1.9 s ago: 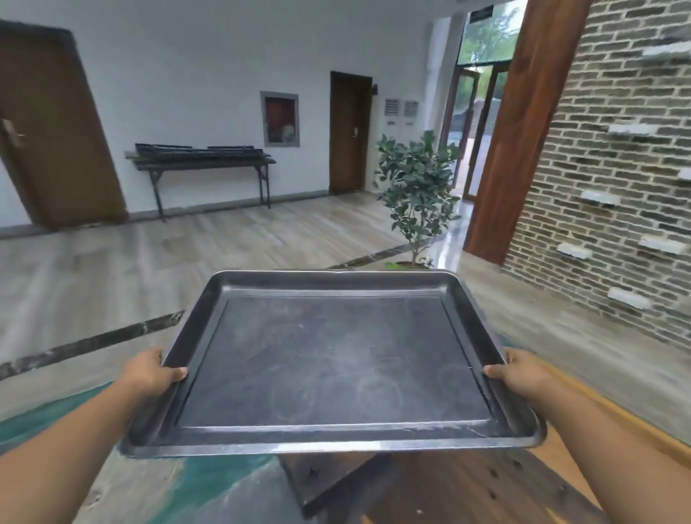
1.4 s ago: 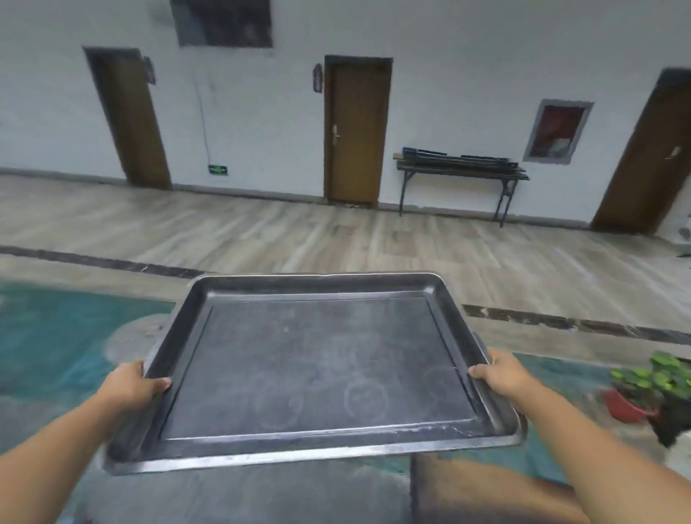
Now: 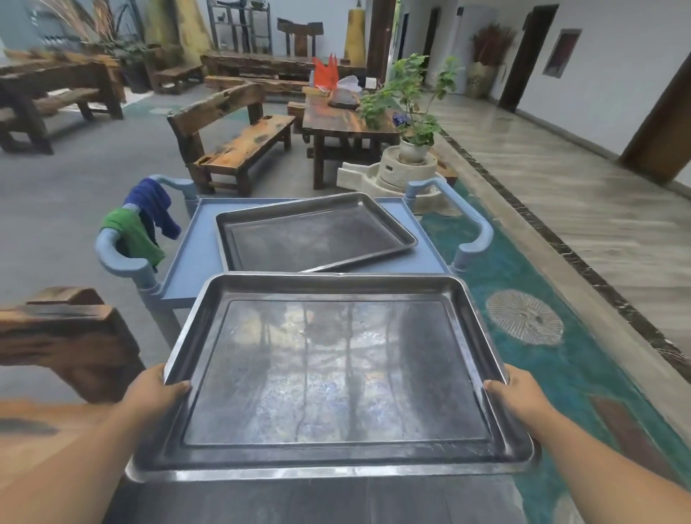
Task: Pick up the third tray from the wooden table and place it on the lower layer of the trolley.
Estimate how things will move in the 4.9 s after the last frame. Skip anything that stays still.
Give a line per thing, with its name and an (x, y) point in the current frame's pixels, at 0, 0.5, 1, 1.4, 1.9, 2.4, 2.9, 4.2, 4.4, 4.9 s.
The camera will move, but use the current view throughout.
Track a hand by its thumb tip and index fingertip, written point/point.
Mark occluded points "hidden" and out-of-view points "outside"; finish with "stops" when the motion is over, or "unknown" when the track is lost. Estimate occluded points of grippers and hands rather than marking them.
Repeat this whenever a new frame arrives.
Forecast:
dark steel tray: (337, 370) (325, 435) (314, 442) (322, 407) (323, 404) (322, 388) (319, 389) (318, 375) (319, 370) (318, 369)
left hand: (189, 387)/(183, 378) (181, 470)/(174, 465) (183, 493)/(172, 490) (216, 457)/(206, 459) (243, 430)/(235, 433) (256, 404)/(248, 409) (256, 407)/(248, 411) (302, 416)/(291, 398) (303, 408)/(292, 391) (304, 404)/(291, 387)
right hand: (488, 387)/(484, 378) (472, 457)/(469, 453) (443, 462)/(447, 458) (422, 421)/(423, 419) (395, 408)/(398, 409) (383, 389)/(389, 389) (381, 388)/(387, 392) (342, 409)/(348, 389) (342, 403)/(347, 383) (341, 398)/(346, 379)

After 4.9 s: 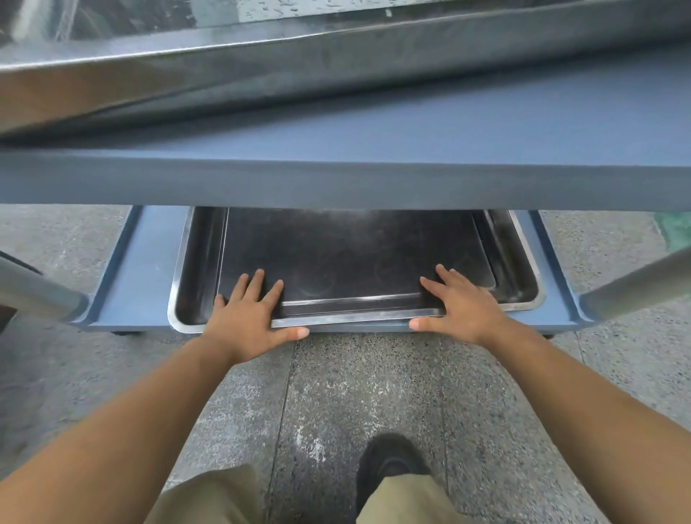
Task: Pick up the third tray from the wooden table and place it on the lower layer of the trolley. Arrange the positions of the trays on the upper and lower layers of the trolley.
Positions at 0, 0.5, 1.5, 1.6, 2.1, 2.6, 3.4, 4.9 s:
dark steel tray: (352, 238) (348, 232) (341, 242) (340, 240) (169, 197) stops
left hand: (306, 328)/(280, 277) (320, 314)/(285, 271) (330, 307)/(291, 268) (327, 303)/(291, 273) (228, 343)/(227, 353) unknown
right hand: (408, 323)/(422, 275) (417, 300)/(420, 255) (418, 286)/(424, 246) (419, 283)/(425, 246) (495, 378)/(495, 363) unknown

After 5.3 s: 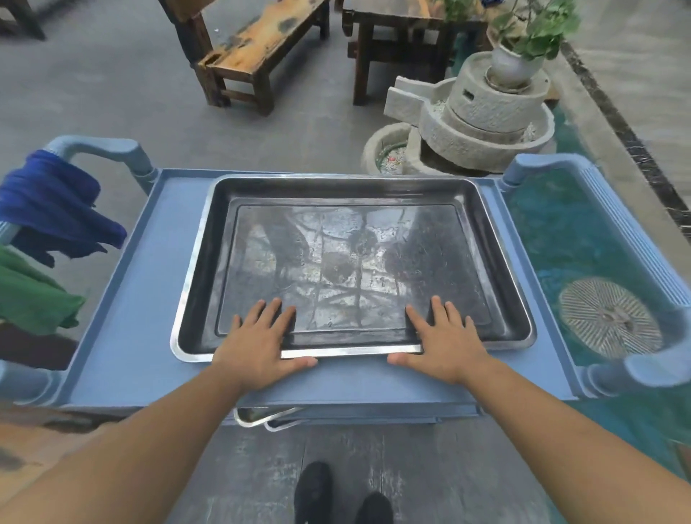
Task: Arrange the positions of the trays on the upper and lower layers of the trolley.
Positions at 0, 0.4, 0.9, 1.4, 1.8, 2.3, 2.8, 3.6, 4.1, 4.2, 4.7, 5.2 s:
steel tray: (350, 265) (350, 267) (347, 293) (346, 304) (343, 309) (337, 311) stops
shiny wet steel tray: (261, 415) (261, 415) (261, 415) (261, 415) (261, 415) (261, 415) (261, 415) (327, 360) (335, 348) (337, 344) (342, 330) (341, 346)
left hand: (314, 358)/(291, 303) (313, 364)/(291, 310) (302, 408)/(280, 342) (298, 423)/(278, 352) (298, 424)/(279, 354) (293, 480)/(275, 416) (296, 490)/(279, 446) (324, 417)/(304, 375) (317, 402)/(296, 381) (313, 398)/(294, 380) (311, 393)/(298, 351) (307, 427)/(295, 390)
right hand: (388, 357)/(410, 303) (387, 364)/(407, 310) (384, 406)/(405, 342) (383, 425)/(407, 354) (386, 422)/(407, 357) (399, 492)/(415, 413) (393, 513)/(405, 450) (373, 390)/(379, 355) (365, 396)/(391, 381) (363, 395)/(386, 376) (369, 400)/(380, 368) (373, 428)/(385, 390)

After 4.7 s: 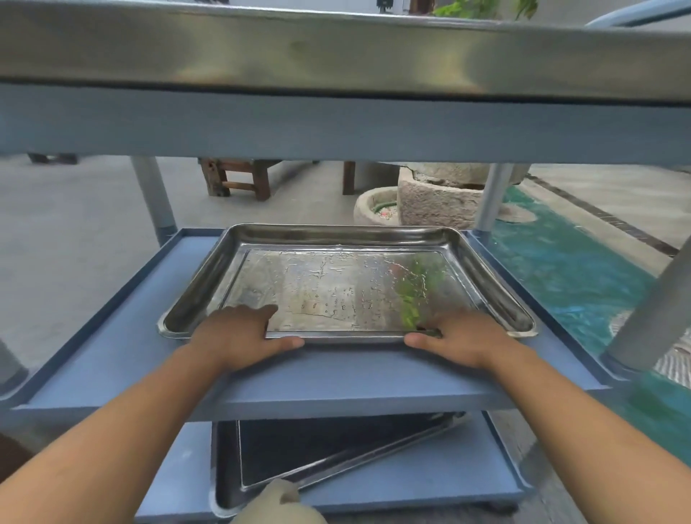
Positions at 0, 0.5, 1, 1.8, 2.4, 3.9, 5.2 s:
dark steel tray: (326, 443) (326, 443) (326, 443) (326, 443) (330, 430) (339, 426) (336, 429)
shiny wet steel tray: (348, 285) (348, 310) (348, 312) (337, 309) stops
left hand: (300, 343)/(282, 302) (292, 387)/(272, 350) (289, 394)/(268, 352) (283, 431)/(279, 411) (299, 499)/(287, 466) (296, 467)/(278, 433) (282, 506)/(271, 460)
right hand: (407, 338)/(414, 323) (424, 378)/(429, 348) (423, 389)/(431, 356) (440, 432)/(427, 409) (379, 489)/(385, 444) (387, 460)/(402, 428) (383, 501)/(399, 454)

